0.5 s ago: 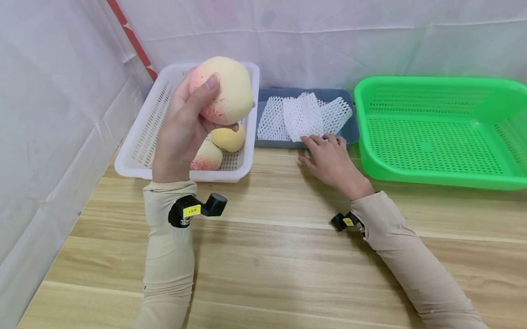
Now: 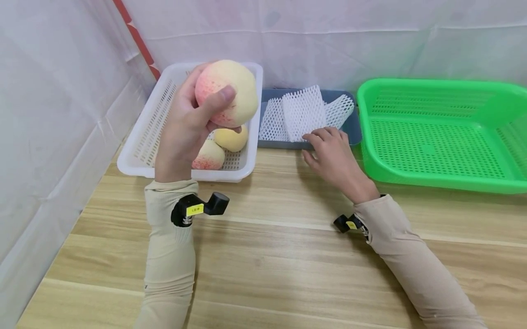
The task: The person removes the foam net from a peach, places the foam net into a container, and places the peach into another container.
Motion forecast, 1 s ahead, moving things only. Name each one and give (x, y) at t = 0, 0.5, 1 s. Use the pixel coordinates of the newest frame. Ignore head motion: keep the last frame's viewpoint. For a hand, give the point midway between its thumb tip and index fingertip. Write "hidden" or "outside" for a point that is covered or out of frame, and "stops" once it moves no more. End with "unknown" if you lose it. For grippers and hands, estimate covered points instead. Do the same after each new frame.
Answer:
large pink and yellow peach: (226, 93) (224, 91) (196, 92)
left hand: (236, 75) (235, 72) (217, 76)

